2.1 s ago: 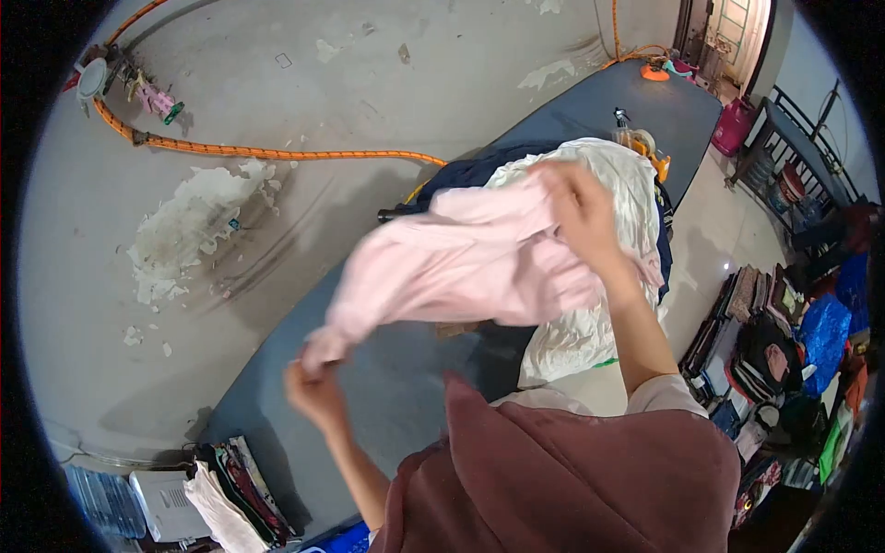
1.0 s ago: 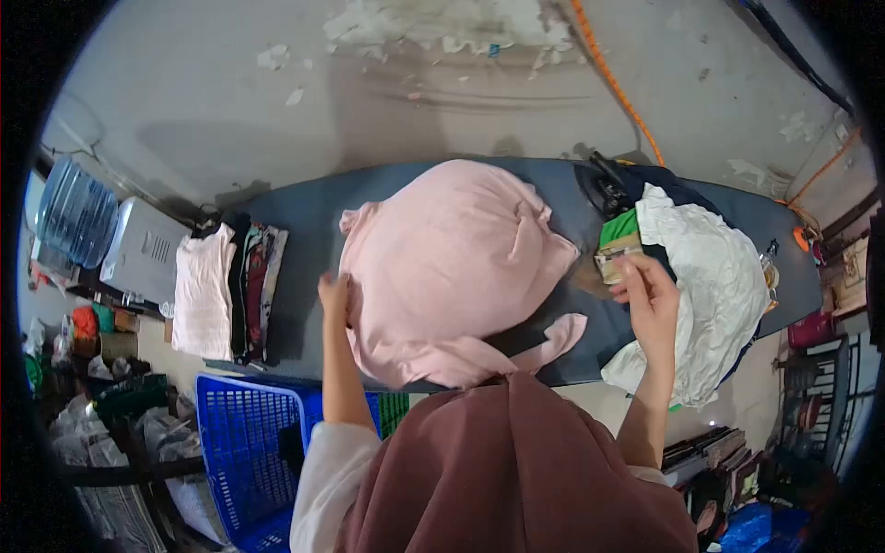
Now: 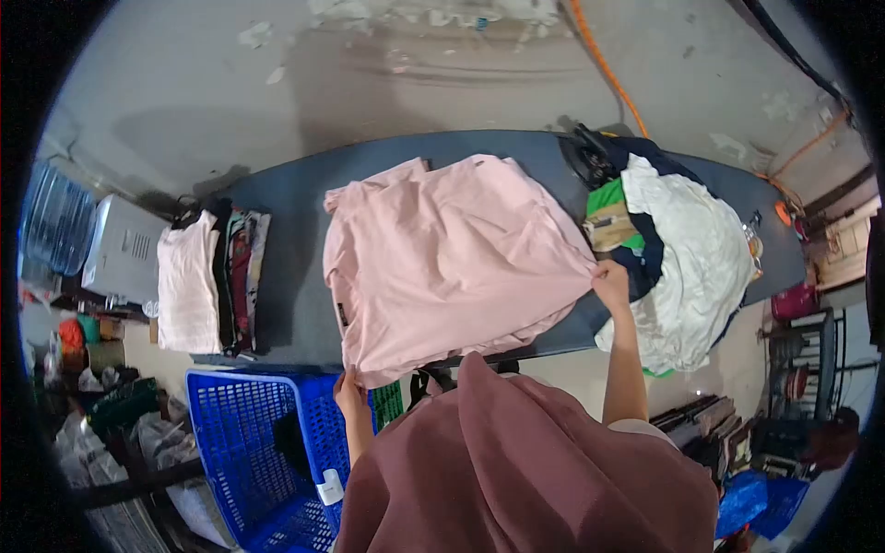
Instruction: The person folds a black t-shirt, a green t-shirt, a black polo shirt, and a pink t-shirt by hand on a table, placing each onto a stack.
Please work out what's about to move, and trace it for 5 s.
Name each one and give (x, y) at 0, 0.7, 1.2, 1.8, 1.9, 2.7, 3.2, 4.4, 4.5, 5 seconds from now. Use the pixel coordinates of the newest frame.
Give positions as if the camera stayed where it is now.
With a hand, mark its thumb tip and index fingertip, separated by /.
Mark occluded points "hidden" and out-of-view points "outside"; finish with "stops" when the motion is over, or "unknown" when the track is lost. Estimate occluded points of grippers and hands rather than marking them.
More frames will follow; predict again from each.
pink long-sleeved shirt: (454, 265) (462, 268) (449, 286) (427, 457) (403, 513) (403, 213) (396, 217) (416, 234) (424, 236) (392, 171)
left hand: (352, 366)/(350, 368) (348, 350)/(358, 354) (280, 378)/(290, 365) (170, 433)/(168, 411) (140, 398)/(139, 371) (358, 313)/(328, 293) (362, 361)/(362, 337) (301, 265)/(327, 260) (331, 287)/(344, 291) (237, 181)/(246, 202)
right hand: (595, 277)/(596, 274) (577, 249)/(583, 247) (652, 185)/(647, 184) (743, 298)/(747, 286) (730, 272)/(733, 254) (502, 287)/(517, 265) (524, 285)/(524, 272) (561, 251)/(554, 247) (550, 275)/(545, 270) (617, 137)/(610, 133)

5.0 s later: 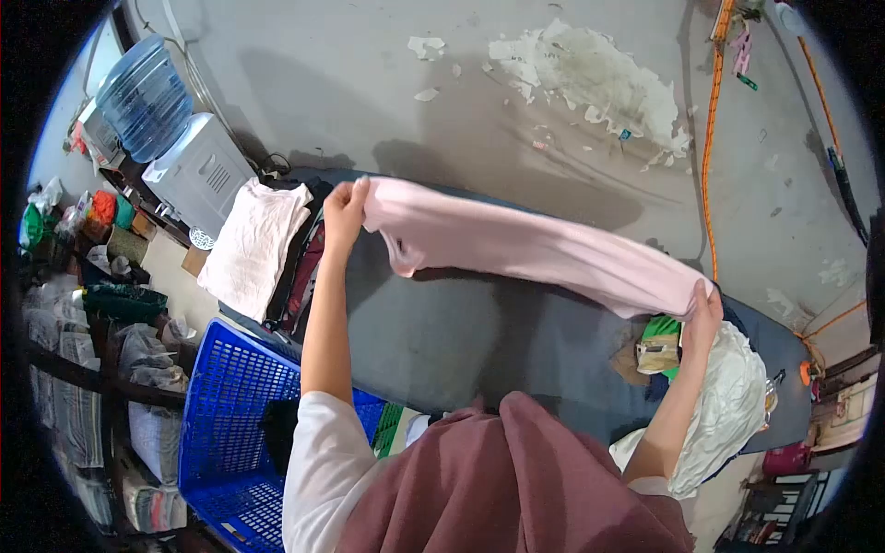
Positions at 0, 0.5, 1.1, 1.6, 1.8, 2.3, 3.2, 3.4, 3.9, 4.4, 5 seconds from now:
pink long-sleeved shirt: (519, 246) (496, 327) (484, 338) (463, 326) (454, 319) (464, 332) (481, 329) (481, 328) (474, 345) (467, 352) (467, 348)
left hand: (366, 180)/(364, 204) (384, 322)/(373, 328) (361, 345)/(352, 345) (404, 351)/(379, 332) (402, 350)/(377, 331) (405, 349)/(375, 331) (449, 267)/(436, 244) (439, 256)/(441, 252) (372, 332)/(370, 339) (427, 297)/(415, 295) (394, 293)/(398, 300)
right hand: (701, 283)/(695, 277) (625, 378)/(629, 388) (616, 397)/(621, 394) (508, 265)/(502, 250) (503, 243)/(493, 229) (588, 254)/(582, 229) (603, 329)/(602, 311) (604, 327)/(605, 323) (599, 382)/(601, 383) (574, 369)/(588, 350) (569, 375)/(585, 357)

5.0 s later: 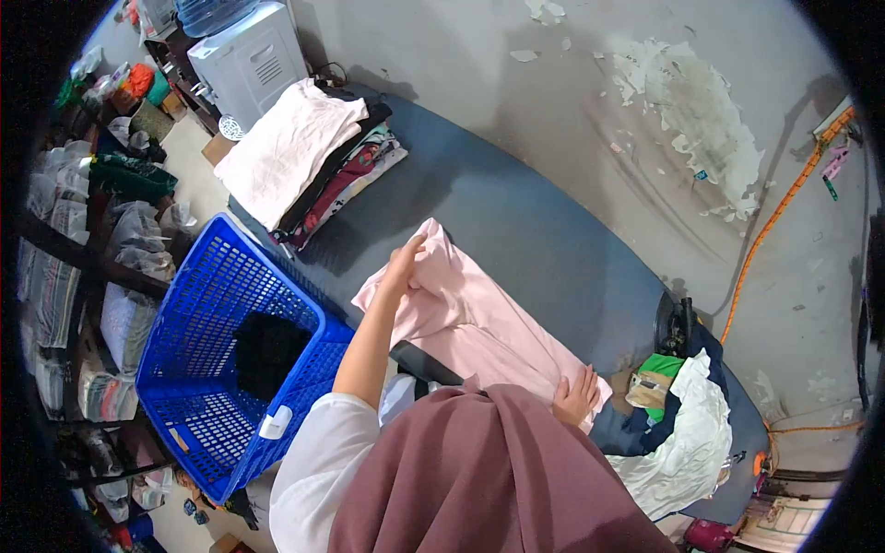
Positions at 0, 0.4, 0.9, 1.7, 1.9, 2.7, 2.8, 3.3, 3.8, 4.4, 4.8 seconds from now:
pink long-sleeved shirt: (477, 321) (483, 330) (485, 334) (473, 323) (475, 329) (504, 346) (504, 347) (470, 318) (451, 299) (381, 277) (287, 101)
left hand: (422, 240)/(422, 248) (447, 233)/(427, 238) (433, 231)/(440, 226) (395, 358)/(363, 336) (374, 350)/(369, 347) (491, 331)/(486, 297) (486, 330)/(483, 296) (435, 266)/(426, 246) (415, 259)/(407, 259) (383, 245)/(416, 249) (255, 96)/(278, 94)
right hand: (564, 381)/(584, 368) (564, 381)/(585, 368) (564, 380)/(585, 367) (566, 378)/(584, 367) (567, 379)/(584, 368) (596, 414)/(611, 421) (587, 408)/(608, 420) (553, 338)/(568, 331) (509, 323)/(520, 327) (350, 312)/(351, 282) (428, 320)/(431, 307)

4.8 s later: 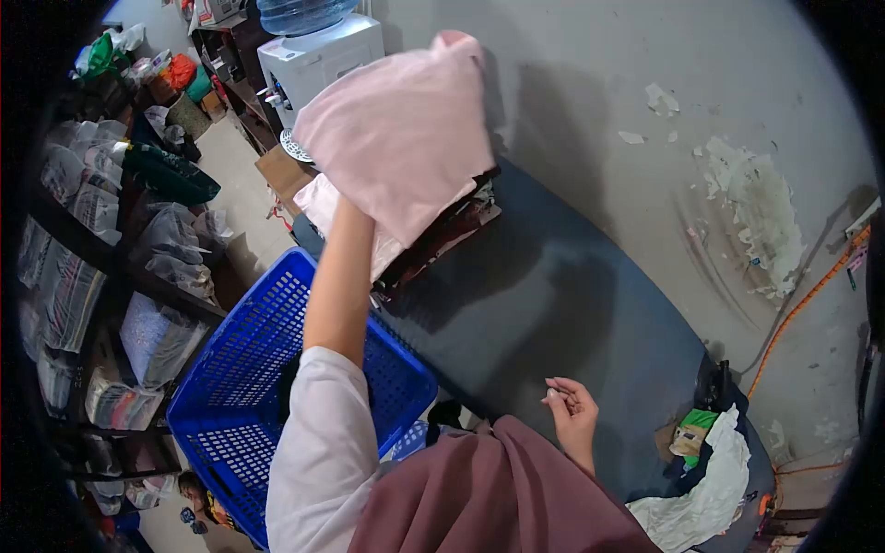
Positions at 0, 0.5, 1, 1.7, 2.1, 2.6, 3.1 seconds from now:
pink long-sleeved shirt: (401, 138) (388, 158) (379, 92) (387, 181) (399, 185) stops
left hand: (366, 124)/(386, 126) (351, 159)/(357, 158) (337, 92)/(345, 87) (331, 223)/(325, 225) (363, 192)/(344, 186) (419, 154)/(397, 129) (441, 187)/(433, 152)
right hand: (554, 393)/(555, 381) (529, 372)/(529, 364) (544, 393)/(544, 390) (535, 379)/(535, 377) (573, 418)/(575, 411) (578, 421)/(584, 412) (579, 424)/(591, 413)

